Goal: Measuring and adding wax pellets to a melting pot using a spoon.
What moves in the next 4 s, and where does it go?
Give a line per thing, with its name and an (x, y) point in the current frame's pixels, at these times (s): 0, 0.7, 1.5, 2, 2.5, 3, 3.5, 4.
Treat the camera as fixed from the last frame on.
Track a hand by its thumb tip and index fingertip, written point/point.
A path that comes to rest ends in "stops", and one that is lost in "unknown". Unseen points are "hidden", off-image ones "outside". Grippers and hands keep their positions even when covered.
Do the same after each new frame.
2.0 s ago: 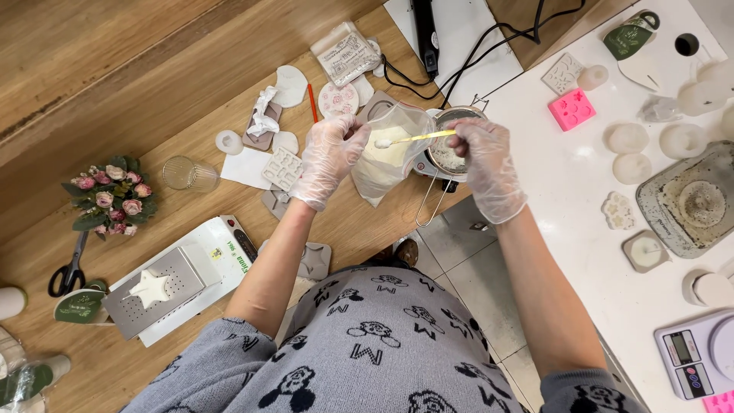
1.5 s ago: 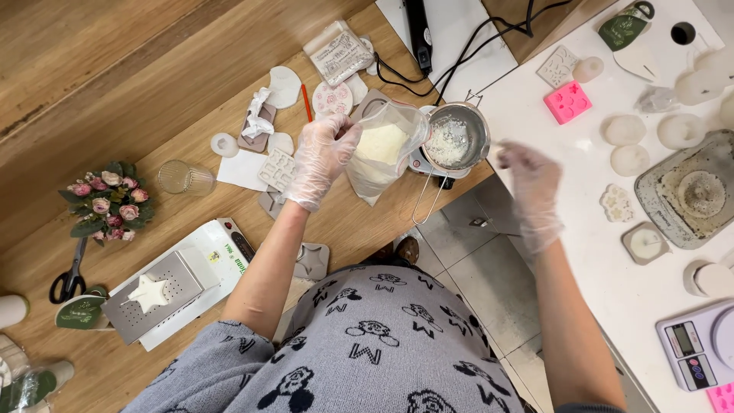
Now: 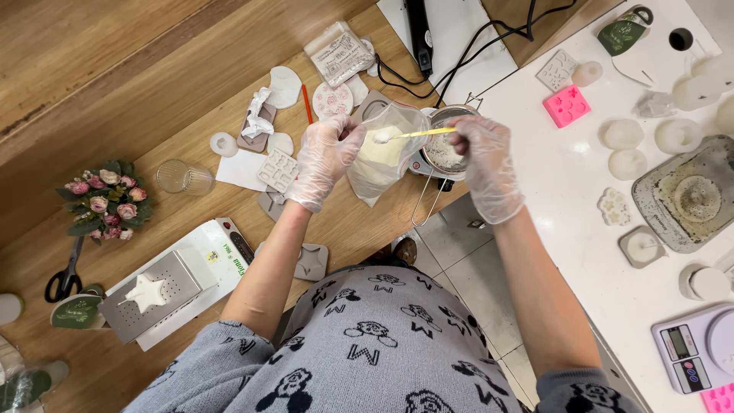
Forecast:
gold long-handled spoon: (420, 133) (469, 154) (472, 159) (472, 159) (472, 159) (473, 150) (470, 142) (462, 143)
left hand: (365, 131)/(360, 135) (367, 133)/(358, 138) (362, 133)/(353, 135) (365, 130)/(358, 134) (364, 132)/(354, 138) (360, 132)/(353, 139) (360, 131)/(351, 138) (350, 132)/(344, 141)
right hand: (458, 123)/(450, 119) (489, 172)/(485, 161) (376, 341)/(371, 345) unknown

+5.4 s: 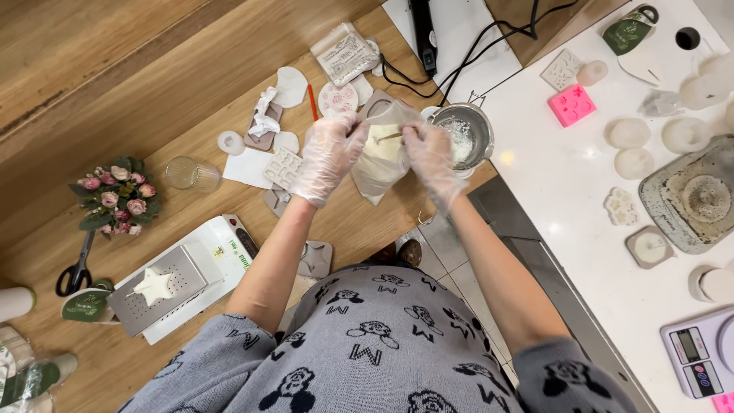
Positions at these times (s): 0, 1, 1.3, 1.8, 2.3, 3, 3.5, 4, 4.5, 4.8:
gold long-handled spoon: (395, 135) (475, 114) (463, 141) (405, 141) (407, 136) (490, 116) (470, 126) (401, 140) (421, 133) (489, 113)
right hand: (403, 130)/(397, 128) (522, 107)/(514, 104) (490, 153)/(485, 146) (418, 131)/(413, 129) (429, 125)/(421, 123) (532, 114)/(524, 110) (500, 123)/(492, 119) (415, 131)/(406, 129) (455, 117)/(444, 116) (535, 110)/(526, 108)

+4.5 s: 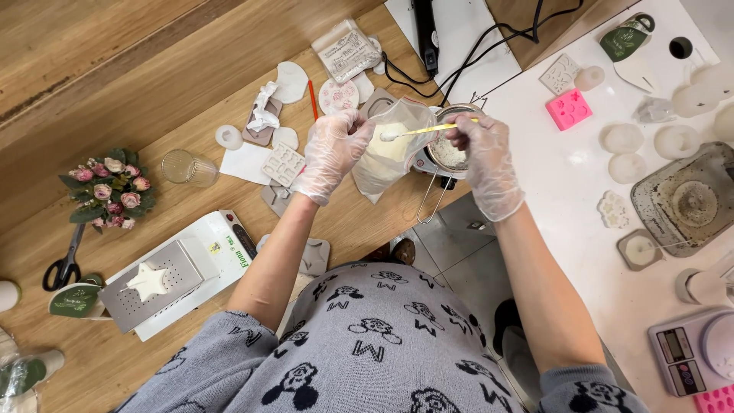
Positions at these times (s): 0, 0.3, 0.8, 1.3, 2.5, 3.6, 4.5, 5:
gold long-handled spoon: (428, 130) (497, 111) (497, 132) (403, 140) (498, 125) (422, 132) (490, 121) (406, 137)
right hand: (459, 116)/(449, 115) (540, 111)/(531, 108) (521, 131)/(513, 127) (417, 131)/(409, 128) (523, 130)/(515, 123) (449, 122)/(440, 119) (518, 119)/(509, 117) (417, 129)/(409, 128)

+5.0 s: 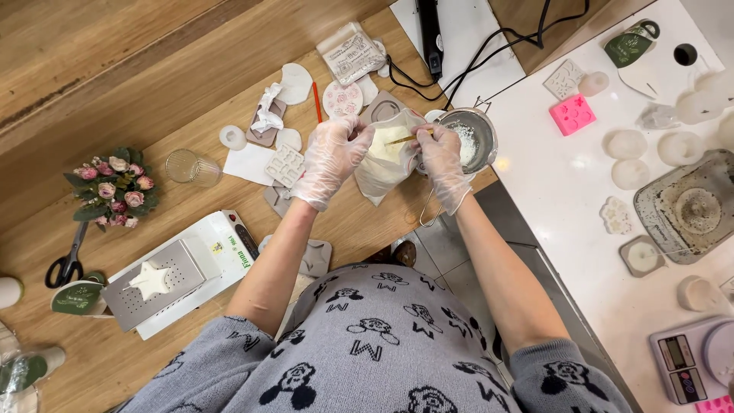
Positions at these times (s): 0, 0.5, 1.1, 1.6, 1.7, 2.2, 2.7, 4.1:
right hand: (418, 131)/(410, 130) (431, 128)/(424, 125) (417, 129)/(413, 130) (416, 134)/(407, 138) (420, 132)/(412, 135) (426, 129)/(417, 130) (431, 135)/(423, 134) (439, 125)/(430, 124)

